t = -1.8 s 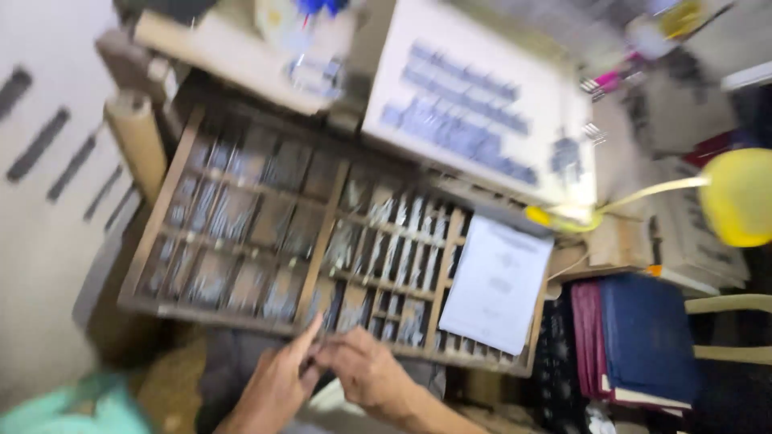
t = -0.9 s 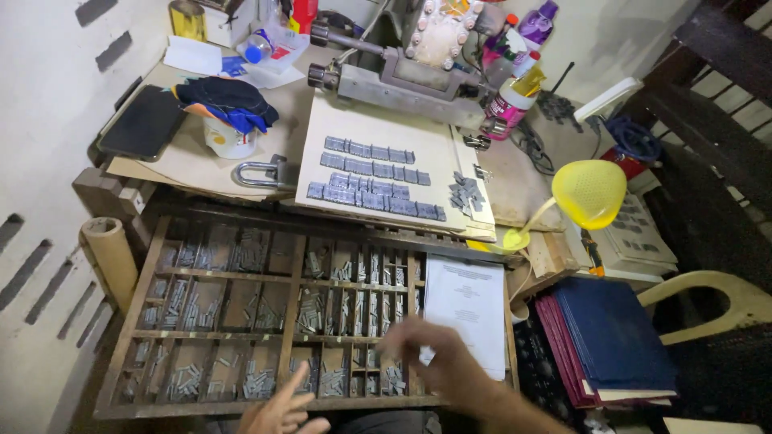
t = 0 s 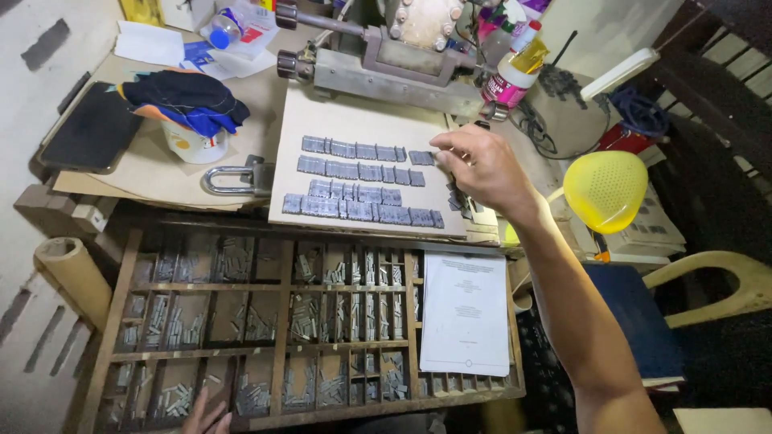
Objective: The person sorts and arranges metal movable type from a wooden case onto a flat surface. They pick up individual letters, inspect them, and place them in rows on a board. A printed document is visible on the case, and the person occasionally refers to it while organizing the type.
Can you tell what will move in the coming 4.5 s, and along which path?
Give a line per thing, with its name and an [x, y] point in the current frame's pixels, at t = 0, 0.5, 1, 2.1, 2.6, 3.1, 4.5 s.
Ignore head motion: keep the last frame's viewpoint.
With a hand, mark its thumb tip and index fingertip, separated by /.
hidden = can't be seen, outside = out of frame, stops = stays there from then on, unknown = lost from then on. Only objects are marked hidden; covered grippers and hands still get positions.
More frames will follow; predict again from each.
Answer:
small metal type piece: hidden hidden hidden hidden hidden [247, 388] [403, 386]
left hand: [229, 422]/[208, 388] [225, 424]/[205, 403] [227, 420]/[210, 398] outside outside outside [399, 388]/[396, 375]
right hand: [436, 158]/[429, 146] [419, 162]/[410, 149] [431, 165]/[421, 140] [141, 418]/[146, 414] [135, 418]/[145, 410] [249, 388]/[250, 377] [399, 411]/[403, 389]

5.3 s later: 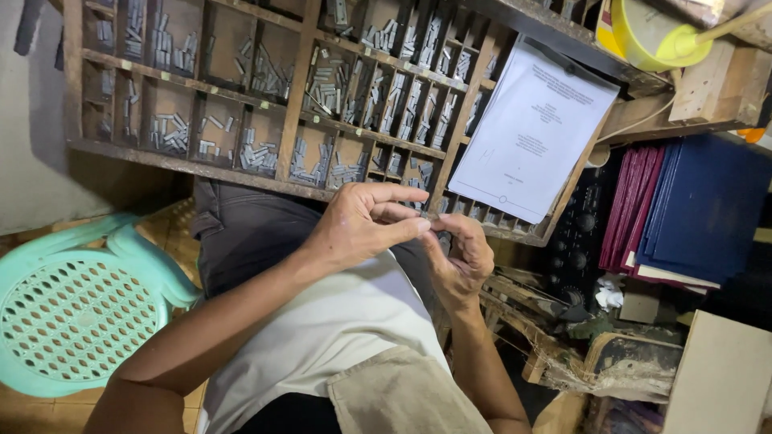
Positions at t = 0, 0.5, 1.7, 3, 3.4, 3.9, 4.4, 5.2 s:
small metal type piece: [431, 223] [432, 227] [432, 218] outside outside outside outside outside
left hand: [421, 227]/[425, 194] [421, 230]/[425, 194] [419, 224]/[435, 199] [331, 145]/[331, 111] [316, 146]/[310, 114] [315, 148]/[311, 116] [316, 144]/[315, 116] [267, 98]/[266, 77]
right hand: [422, 227]/[444, 214] [424, 232]/[447, 218] [435, 227]/[440, 217] outside outside outside outside outside

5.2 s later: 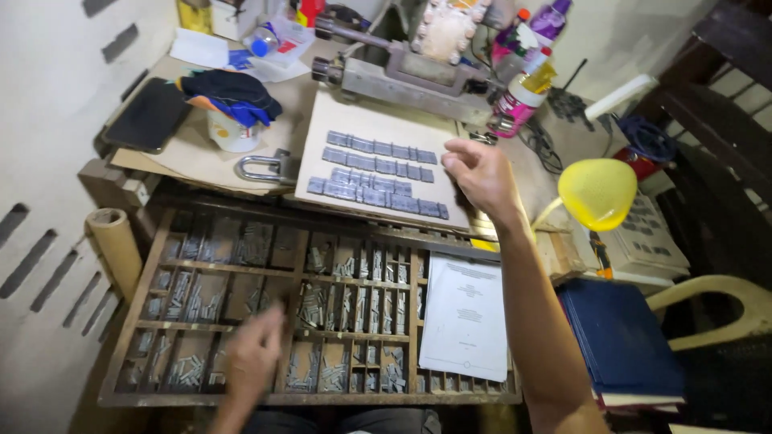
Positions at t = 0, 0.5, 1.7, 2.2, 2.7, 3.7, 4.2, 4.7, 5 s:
left hand: [278, 320]/[279, 306] [263, 142]/[284, 133] [291, 151]/[322, 143] unknown
right hand: [445, 158]/[445, 143] [433, 161]/[426, 142] [427, 161]/[418, 147] [466, 216]/[460, 210] [423, 316]/[417, 309] [432, 363]/[426, 360] stops

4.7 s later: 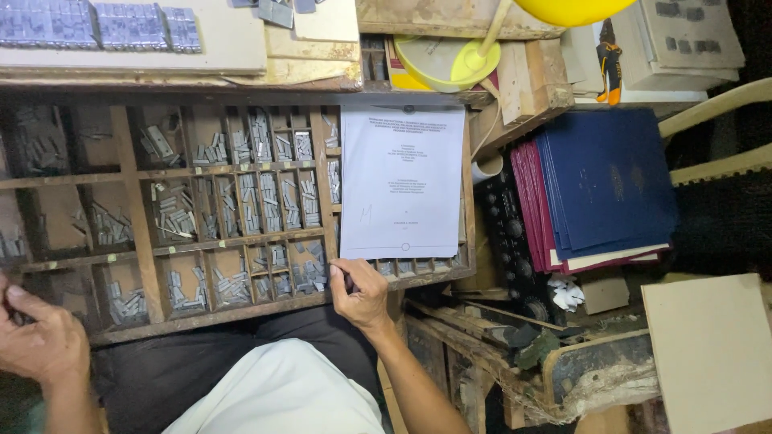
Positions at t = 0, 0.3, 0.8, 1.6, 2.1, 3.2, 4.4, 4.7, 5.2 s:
left hand: [10, 289]/[4, 278] [9, 288]/[4, 276] [4, 294]/outside [120, 268]/[115, 249] [118, 265]/[119, 247] [119, 263]/[116, 246] [167, 271]/[127, 248] [153, 283]/[112, 259] outside
right hand: [336, 267]/[331, 266] [336, 267]/[331, 266] [336, 270]/[331, 266] [335, 258]/[332, 256] [338, 253]/[335, 253] [338, 252]/[335, 252] [339, 250]/[335, 248] [338, 251]/[336, 250] [338, 252]/[340, 254]

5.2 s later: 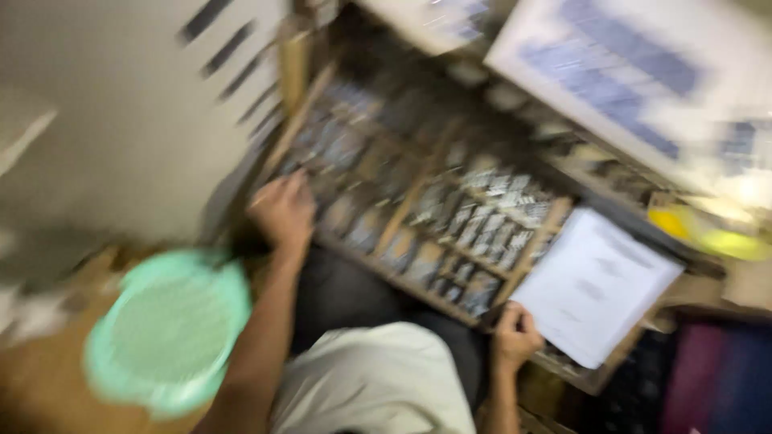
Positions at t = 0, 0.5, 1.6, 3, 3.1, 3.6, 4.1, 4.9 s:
long line of metal type: [625, 53] [625, 53] [625, 53] [611, 64] [613, 65] [619, 63] [627, 64] [630, 63]
left hand: [299, 186]/[303, 175] [291, 181]/[289, 173] [511, 36]/[530, 12] [607, 42]/[564, 41] [614, 40]/[567, 39] [606, 40]/[566, 38] [597, 41]/[574, 28] outside/[569, 43]
right hand: [516, 305]/[511, 307] [516, 306]/[513, 303] [732, 145]/[739, 133] [687, 112]/[682, 107] [687, 109]/[682, 104] [697, 117]/[696, 101] [709, 118]/[704, 99] [714, 84]/[704, 67]

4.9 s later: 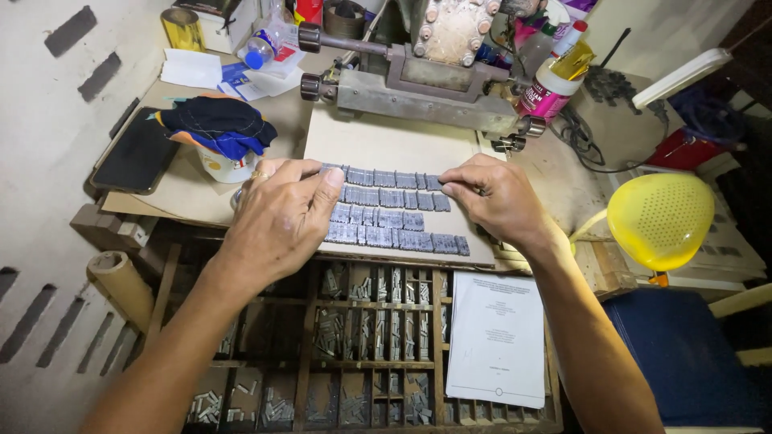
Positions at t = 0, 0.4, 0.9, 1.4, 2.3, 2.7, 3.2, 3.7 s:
left hand: [337, 171]/[338, 199] [353, 174]/[341, 177] [319, 165]/[321, 213] [339, 171]/[336, 208] [299, 181]/[314, 190] [307, 193]/[313, 231] [306, 197]/[308, 180] [293, 176]/[314, 193]
right hand: [448, 183]/[436, 175] [447, 185]/[437, 180] [447, 185]/[435, 173] [439, 181]/[428, 167] [459, 205]/[446, 187] [448, 208]/[437, 192] [443, 200]/[433, 187] [439, 209]/[435, 185]

